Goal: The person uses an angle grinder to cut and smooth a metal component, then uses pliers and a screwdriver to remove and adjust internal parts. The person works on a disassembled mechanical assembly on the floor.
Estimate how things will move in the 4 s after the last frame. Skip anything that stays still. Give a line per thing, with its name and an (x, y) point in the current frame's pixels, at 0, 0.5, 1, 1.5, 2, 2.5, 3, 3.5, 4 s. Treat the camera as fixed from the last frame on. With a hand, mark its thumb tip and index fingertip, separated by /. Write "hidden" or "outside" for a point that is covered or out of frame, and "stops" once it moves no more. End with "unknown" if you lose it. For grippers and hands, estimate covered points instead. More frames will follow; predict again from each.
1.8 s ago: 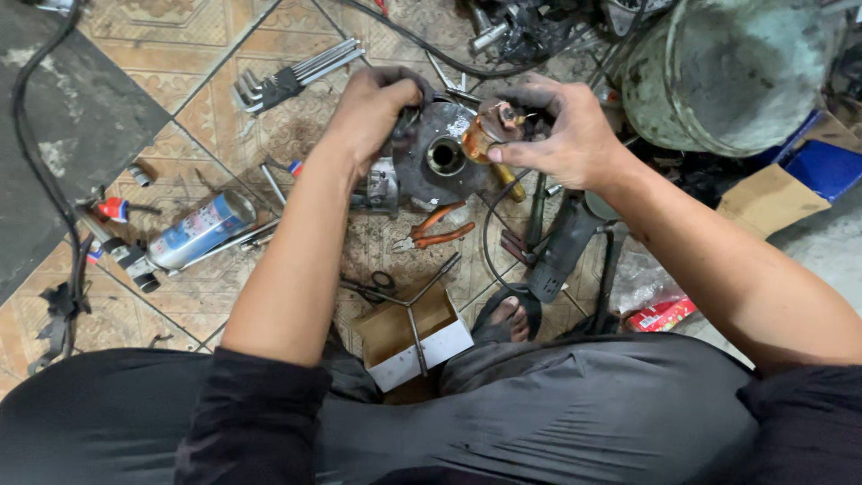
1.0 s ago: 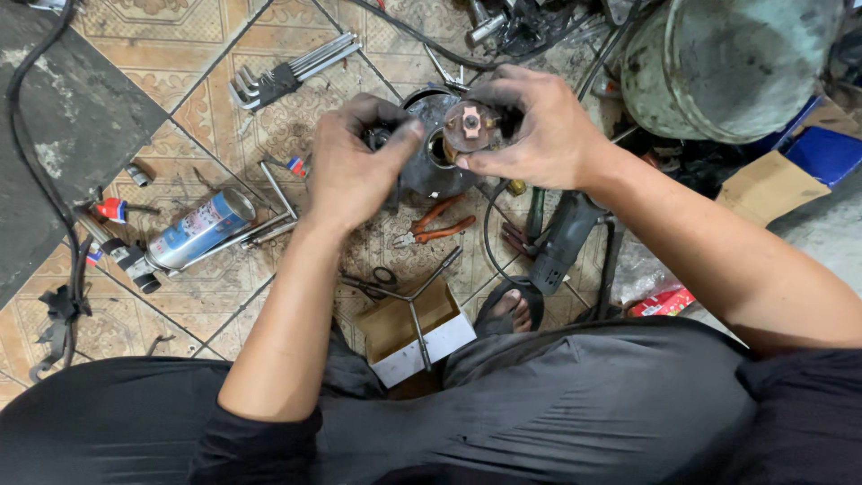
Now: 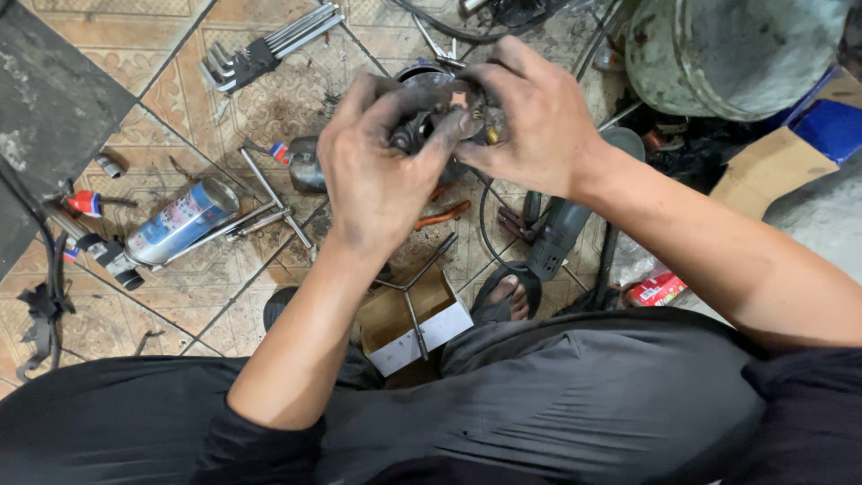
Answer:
rusty round metal cap: (461, 108) (480, 89) (499, 69) (460, 137) (447, 145) (458, 139) (477, 138) (476, 139) (462, 143)
left hand: (458, 120)/(432, 99) (459, 132)/(458, 122) (353, 87)/(356, 85) (364, 127)/(380, 118) (365, 126)/(377, 119) (376, 112)/(384, 106) (332, 71)/(334, 70) (358, 86)/(361, 83) (438, 145)/(437, 123)
right hand: (469, 147)/(471, 73) (464, 155)/(464, 82) (498, 115)/(510, 59) (468, 177)/(462, 105) (460, 176)/(447, 117) (471, 169)/(459, 112) (493, 170)/(479, 110) (495, 168)/(479, 113) (477, 168)/(457, 120)

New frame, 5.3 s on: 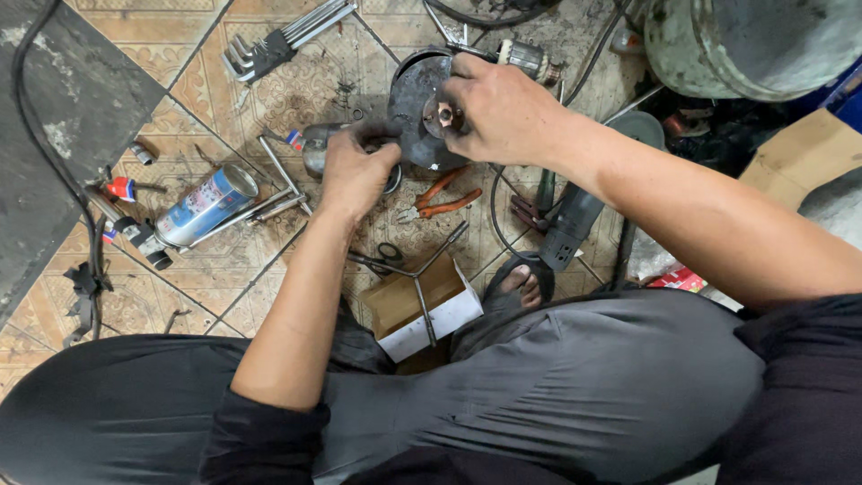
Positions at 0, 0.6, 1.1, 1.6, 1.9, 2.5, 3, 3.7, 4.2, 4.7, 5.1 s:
small black disc with holes: hidden hidden hidden hidden (270, 79) (266, 103) stops
claw hammer: (625, 245) (625, 245) (625, 245) (625, 245) hidden hidden hidden (665, 209) (664, 43) (504, 124) (592, 122)
short steel socket bar: (276, 209) (276, 209) (276, 209) (276, 209) hidden hidden hidden (348, 107) (448, 93) hidden hidden
left hand: (395, 148)/(402, 131) (452, 208)/(442, 196) (462, 177)/(455, 170) (429, 153)/(437, 145) (281, 76)/(259, 58) (267, 168)/(268, 164) (300, 196)/(291, 196) (368, 134)/(352, 103) (454, 117)/(451, 74) (446, 123)/(456, 86) (430, 127)/(454, 87)
right hand: (452, 138)/(453, 102) (498, 168)/(487, 155) (459, 179)/(454, 161) (479, 161)/(485, 154) (292, 78)/(304, 57) (292, 66)/(276, 46) (757, 106)/(762, 88) (641, 212)/(665, 210) (683, 88)/(698, 45) (545, 152)/(533, 106) (565, 148)/(559, 106)

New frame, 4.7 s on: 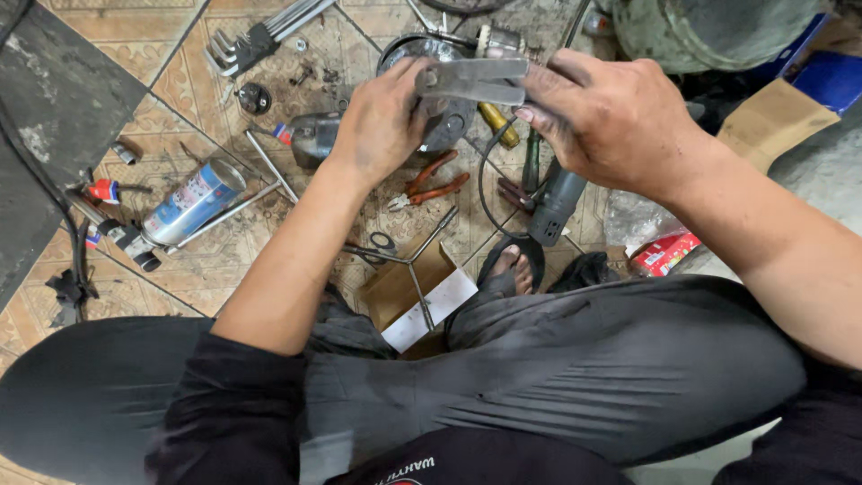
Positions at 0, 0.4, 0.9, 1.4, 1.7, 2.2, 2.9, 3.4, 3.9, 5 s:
claw hammer: (492, 84) (572, 61) (480, 93) (527, 101) (502, 109) (507, 50) (519, 173) (506, 189) stops
short steel socket bar: hidden hidden hidden hidden hidden (336, 56) (179, 105) (228, 128) (236, 129) (220, 121)
left hand: (434, 102)/(441, 64) (419, 107)/(440, 65) (417, 103)/(434, 63) (417, 126)/(426, 97) (414, 117)/(425, 95) (369, 62)/(360, 57) (198, 102)/(187, 104) (227, 129)/(217, 126) (231, 136)/(223, 134) (229, 110)/(205, 99)
right hand: (529, 117)/(516, 72) (548, 103)/(540, 61) (532, 125)/(518, 76) (583, 121)/(565, 55) (559, 137)/(538, 67) (549, 109)/(546, 54) (509, 179)/(522, 152) (451, 129)/(436, 72) (458, 128)/(443, 79) (368, 62)/(365, 37)

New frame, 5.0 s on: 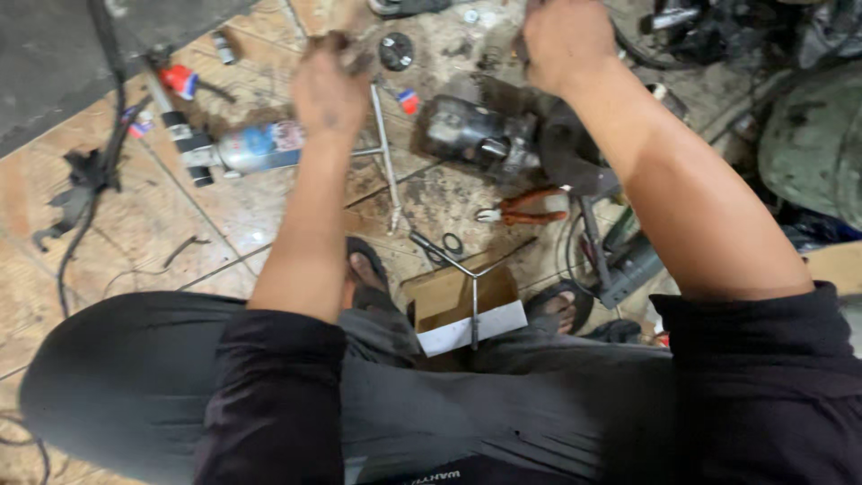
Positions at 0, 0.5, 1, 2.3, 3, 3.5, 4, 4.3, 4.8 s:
orange-handled pliers: (523, 210) (523, 210) (523, 210) (534, 213) (630, 217) (709, 165) (683, 162) (681, 156) (677, 157)
left hand: (371, 53)/(350, 29) (533, 29)/outside outside (611, 167)/(625, 105) (589, 166)/(578, 96) (616, 163)/(601, 103) (626, 153)/(611, 107) stops

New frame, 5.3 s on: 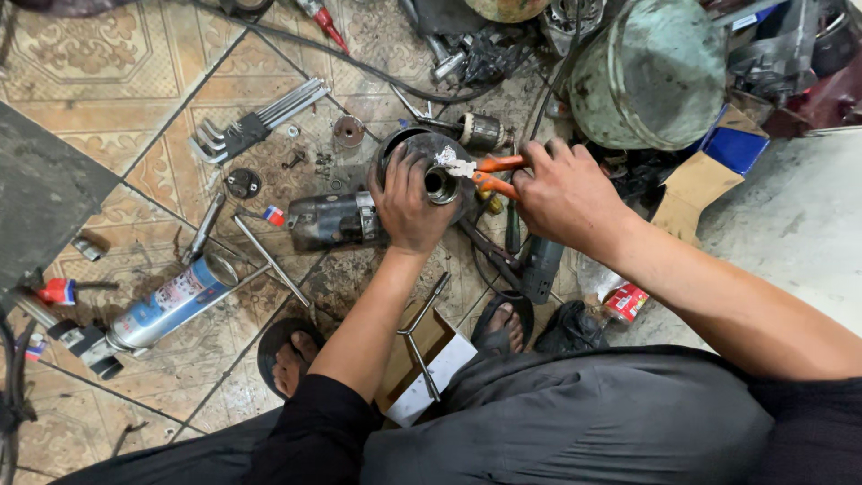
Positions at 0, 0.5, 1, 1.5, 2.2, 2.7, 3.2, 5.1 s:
orange-handled pliers: (488, 172) (485, 178) (486, 174) (483, 169) (478, 159) (476, 153) (488, 145) (508, 262)
right hand: (521, 201)/(531, 187) (518, 215)/(525, 202) (519, 201)/(522, 181) (518, 194)/(524, 178) (514, 178)/(515, 171) (509, 170)/(510, 162) (531, 165)/(506, 151) outside

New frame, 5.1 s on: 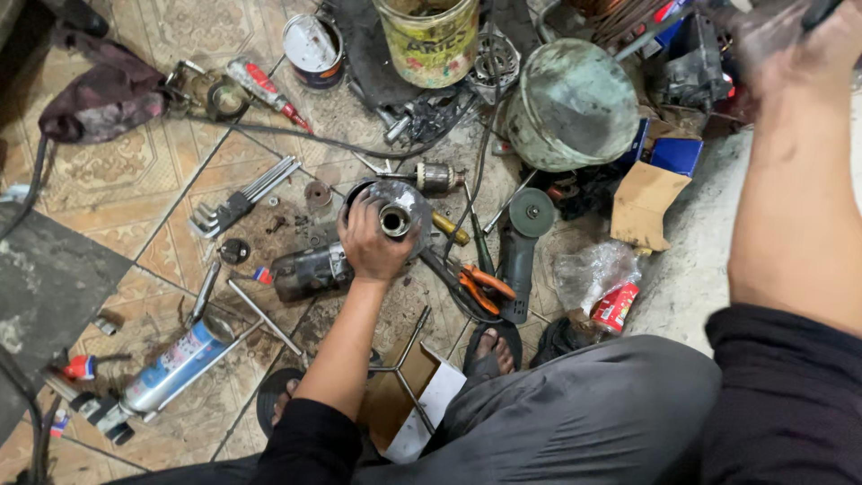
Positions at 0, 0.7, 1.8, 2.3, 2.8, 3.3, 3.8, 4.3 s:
green and black-handled pliers: (815, 16) (500, 232) (481, 234) (468, 216) (472, 215) (471, 211) (475, 205) (462, 195)
left hand: (422, 217)/(383, 197) (428, 221)/(389, 203) (430, 226)/(395, 206) stops
right hand: outside (526, 257)/(508, 254) (502, 254)/(491, 232) (497, 227)/(488, 204) (491, 232)/(493, 208) (484, 225)/(480, 203) (487, 215)/(482, 197) (474, 205)/(485, 187)

